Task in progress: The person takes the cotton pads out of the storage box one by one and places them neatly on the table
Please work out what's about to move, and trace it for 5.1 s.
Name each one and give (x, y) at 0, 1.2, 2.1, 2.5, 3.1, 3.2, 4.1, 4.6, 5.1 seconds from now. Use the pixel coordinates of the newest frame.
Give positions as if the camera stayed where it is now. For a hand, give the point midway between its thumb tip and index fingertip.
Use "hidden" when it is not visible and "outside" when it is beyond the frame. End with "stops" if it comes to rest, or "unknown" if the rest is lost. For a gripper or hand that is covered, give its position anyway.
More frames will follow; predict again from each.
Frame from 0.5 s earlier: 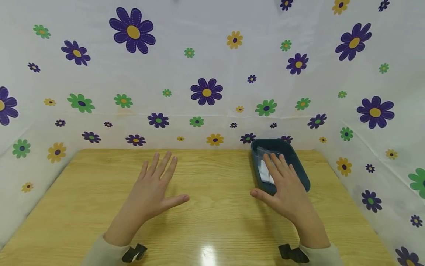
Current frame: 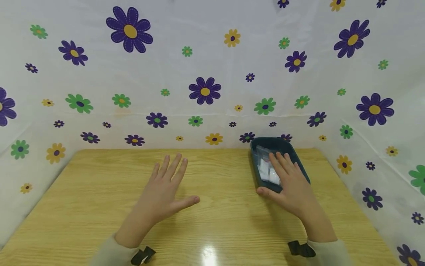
dark teal plastic storage box: (279, 164) (279, 164) (279, 164) (277, 167) (277, 168) (276, 168) (270, 171) (263, 173) (254, 174)
right hand: (254, 169) (276, 169) (278, 168) (277, 167) (276, 170) (276, 170) (270, 173) (263, 175) (255, 175)

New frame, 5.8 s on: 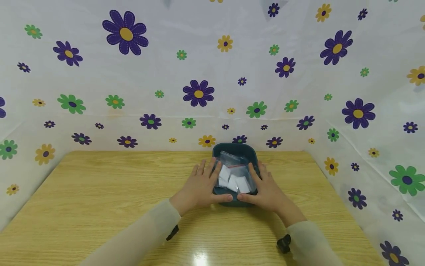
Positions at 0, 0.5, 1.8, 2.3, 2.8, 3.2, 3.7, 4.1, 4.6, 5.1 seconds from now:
dark teal plastic storage box: (235, 174) (226, 175) (208, 175) (201, 176) (192, 176) (187, 172) stops
cotton pad in clear zip bag: hidden hidden (198, 179) (198, 179) (198, 179) (198, 179) (179, 179) (182, 180) (178, 183) (177, 179)
left hand: (218, 176) (211, 176) (193, 177) (187, 176) (180, 178) stops

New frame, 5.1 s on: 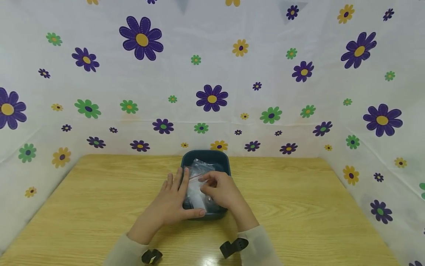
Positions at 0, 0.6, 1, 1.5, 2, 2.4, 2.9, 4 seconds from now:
cotton pad in clear zip bag: (199, 192) (216, 175) (231, 170) (241, 169) (244, 171) (242, 174) (235, 179) (231, 186)
right hand: (195, 181) (219, 165) (232, 160) (239, 158) (242, 160) (239, 164) (232, 168) (228, 174)

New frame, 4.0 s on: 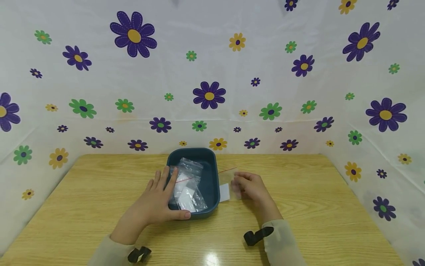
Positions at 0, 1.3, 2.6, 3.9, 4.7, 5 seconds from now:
cotton pad in clear zip bag: (189, 194) (189, 194) (189, 194) (186, 195) (181, 192) (180, 191)
right hand: (227, 173) (229, 167) (192, 162) (188, 163) (185, 167) (180, 176)

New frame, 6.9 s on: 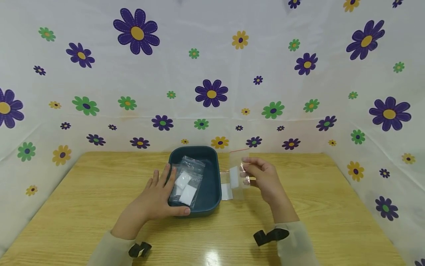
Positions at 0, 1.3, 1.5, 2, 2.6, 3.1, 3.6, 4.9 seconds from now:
cotton pad in clear zip bag: (240, 169) (254, 174) (254, 175) (255, 180) (256, 183) stops
right hand: (235, 161) (249, 164) (251, 165) (252, 170) (254, 174) (255, 174) (257, 175) (245, 166)

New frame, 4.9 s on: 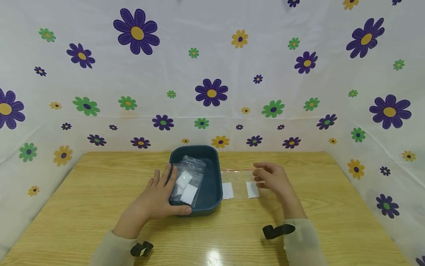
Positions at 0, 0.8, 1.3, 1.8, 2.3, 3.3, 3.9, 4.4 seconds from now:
cotton pad in clear zip bag: (187, 187) (187, 187) (187, 187) (187, 188) (187, 189) (185, 189) (192, 186) (200, 178)
right hand: (246, 165) (196, 161) (189, 164) (189, 165) (188, 166) (183, 172) (190, 176) (198, 168)

